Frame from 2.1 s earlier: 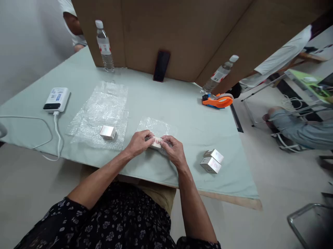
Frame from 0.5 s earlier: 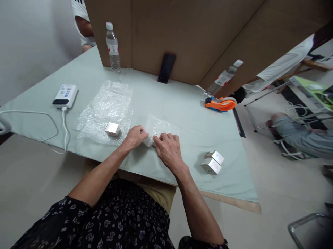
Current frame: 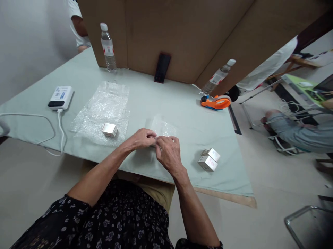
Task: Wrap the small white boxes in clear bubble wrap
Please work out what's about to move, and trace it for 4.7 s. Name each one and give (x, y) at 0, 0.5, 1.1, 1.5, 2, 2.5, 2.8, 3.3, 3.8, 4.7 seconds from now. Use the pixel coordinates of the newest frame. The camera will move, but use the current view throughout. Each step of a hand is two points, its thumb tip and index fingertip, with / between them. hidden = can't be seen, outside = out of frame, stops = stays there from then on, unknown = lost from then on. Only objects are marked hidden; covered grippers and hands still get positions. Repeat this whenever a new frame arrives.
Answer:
clear bubble wrap sheet: (163, 129) (165, 137) (161, 133) (157, 130) (157, 128) (159, 130) (159, 130) (159, 137) (159, 143) (153, 141)
left hand: (153, 141)/(156, 144) (154, 140)/(157, 139) (154, 142)/(157, 142) (156, 141)/(158, 142) (158, 139)/(158, 131) (156, 139)/(164, 129) (157, 140)/(162, 136) (156, 139)/(156, 132) (153, 141)/(156, 137) (153, 144)/(152, 127)
right hand: (158, 144)/(155, 145) (174, 150)/(181, 145) (164, 140)/(166, 138) (159, 138)/(158, 136) (159, 142)/(156, 136) (165, 130)/(168, 131) (157, 126)/(163, 128) (161, 128)/(160, 129) (155, 150)/(156, 137) (156, 136)/(156, 142)

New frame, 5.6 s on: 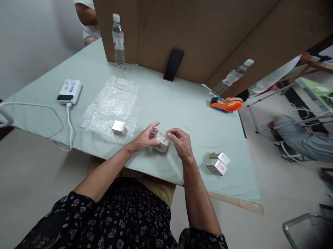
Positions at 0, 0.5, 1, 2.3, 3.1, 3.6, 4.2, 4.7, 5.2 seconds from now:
small white box: (161, 142) (161, 144) (160, 143) (162, 141) (192, 125) (214, 122) (211, 122) stops
small white box: (119, 127) (119, 127) (119, 127) (119, 127) (119, 127) (119, 127) (119, 127) (129, 127) (165, 150)
clear bubble wrap sheet: (161, 140) (161, 143) (160, 142) (162, 140) (192, 124) (214, 122) (210, 122) stops
clear bubble wrap sheet: (112, 122) (112, 122) (112, 122) (112, 122) (112, 122) (112, 122) (112, 122) (114, 122) (153, 144)
left hand: (160, 142)/(160, 122) (163, 142)/(162, 125) (162, 139)/(162, 127) (159, 138)/(159, 124) (161, 141)/(158, 124) (160, 143)/(163, 128) (144, 148)/(153, 140) (107, 136)/(113, 135) (142, 162)/(147, 164)
right hand: (168, 133)/(167, 134) (167, 139)/(164, 140) (163, 146)/(162, 140) (167, 145)/(174, 132) (191, 131)/(195, 122) (209, 123)/(215, 120) (177, 119)/(177, 115) (127, 131)/(129, 124) (163, 155)/(165, 144)

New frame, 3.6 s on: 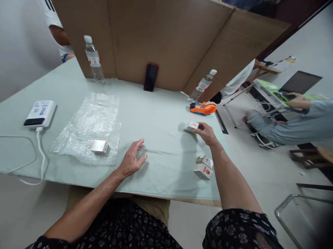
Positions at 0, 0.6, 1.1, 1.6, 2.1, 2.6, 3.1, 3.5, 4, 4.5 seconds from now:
small white box: (99, 147) (99, 147) (109, 144) (148, 163) (139, 165) (140, 165) (138, 165) (137, 167) (138, 167) (137, 161)
clear bubble wrap sheet: (91, 141) (91, 141) (92, 141) (135, 159) (135, 160) (135, 160) (134, 160) (136, 159) (137, 158) (135, 154)
left hand: (144, 156)/(144, 140) (124, 167)/(132, 157) (83, 159)/(91, 156) (126, 181)/(131, 182) (122, 181)/(126, 182) (122, 181)/(125, 181) (126, 181)/(127, 181) (129, 173)/(129, 175) (130, 174)/(130, 175) (130, 170)/(130, 172)
right hand: (188, 128)/(193, 124) (156, 130)/(157, 125) (107, 149)/(108, 140) (147, 169)/(147, 157) (137, 170)/(137, 158) (137, 168)/(140, 157) (135, 171)/(137, 160) (138, 178)/(138, 164) (142, 171)/(141, 161) (141, 167)/(140, 155)

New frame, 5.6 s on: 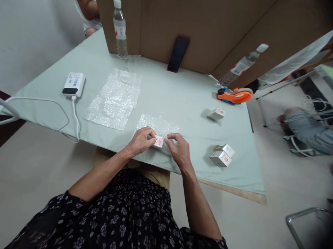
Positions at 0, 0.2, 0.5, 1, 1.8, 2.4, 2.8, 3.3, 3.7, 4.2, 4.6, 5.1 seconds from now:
clear bubble wrap sheet: (158, 130) (158, 130) (159, 129) (156, 131) (165, 130) (166, 134) (165, 135) (162, 132) stops
left hand: (153, 139)/(153, 141) (154, 138)/(153, 140) (152, 139)/(152, 137) (140, 137)/(133, 130) (154, 137)/(153, 135) (157, 141)/(157, 143) (158, 143)/(160, 143) (157, 144)/(158, 146) (158, 144)/(159, 145) (159, 145)/(159, 133) (160, 144)/(163, 132) (160, 145)/(165, 138)
right hand: (167, 138)/(167, 139) (166, 146)/(162, 143) (158, 147)/(155, 141) (155, 144)/(154, 140) (158, 144)/(155, 142) (178, 148)/(180, 142) (170, 147)/(176, 141) (166, 142)/(166, 145) (164, 144)/(160, 143) (162, 147)/(159, 145) (167, 147)/(158, 144) (163, 128)/(165, 128)

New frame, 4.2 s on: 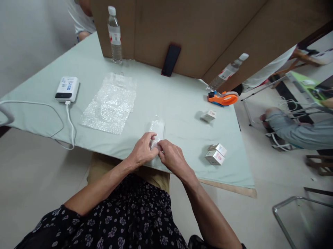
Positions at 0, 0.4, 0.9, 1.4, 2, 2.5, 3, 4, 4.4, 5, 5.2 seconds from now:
small white box: (156, 146) (159, 146) (159, 147) (159, 146) (158, 146) (156, 146) (154, 150) (154, 147) (154, 145) (193, 131) (205, 124)
clear bubble wrap sheet: (157, 133) (157, 132) (158, 134) (161, 141) (158, 145) (156, 145) (154, 148) (154, 146) (154, 144) (193, 131) (205, 124)
left hand: (157, 147)/(157, 136) (158, 146)/(160, 135) (158, 147)/(162, 141) (158, 146)/(161, 142) (154, 147)/(154, 141) (149, 153)/(155, 141) (153, 145)/(154, 134) (155, 145)/(154, 129) (154, 144)/(153, 130) (154, 147)/(155, 137) (152, 147)/(156, 141)
right hand: (160, 150)/(157, 148) (165, 149)/(156, 146) (160, 131)/(162, 130) (160, 135)/(159, 137) (160, 149)/(156, 143) (159, 148)/(156, 139) (157, 145)/(155, 145) (158, 141)/(154, 142) (155, 151)/(153, 143) (188, 135)/(193, 128) (201, 127)/(206, 122)

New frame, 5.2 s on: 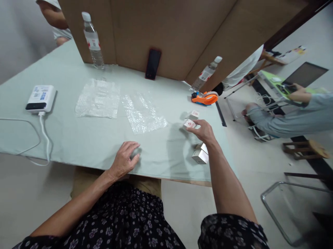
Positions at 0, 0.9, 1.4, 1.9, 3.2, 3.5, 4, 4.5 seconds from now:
clear bubble wrap sheet: (144, 113) (144, 116) (144, 114) (141, 144) (148, 131) (147, 131) (147, 139) (148, 141)
left hand: (138, 153)/(141, 146) (138, 150)/(141, 142) (135, 133)/(139, 135) (122, 166)/(126, 162) (137, 116)/(132, 119) (136, 117)/(131, 120) (137, 112)/(135, 114) (135, 113)/(134, 110)
right hand: (186, 128)/(190, 123) (154, 136)/(152, 134) (164, 129)/(162, 131) (159, 159)/(159, 159) (165, 121)/(167, 125) (165, 122)/(169, 127) (165, 119)/(167, 121) (168, 118)/(169, 121)

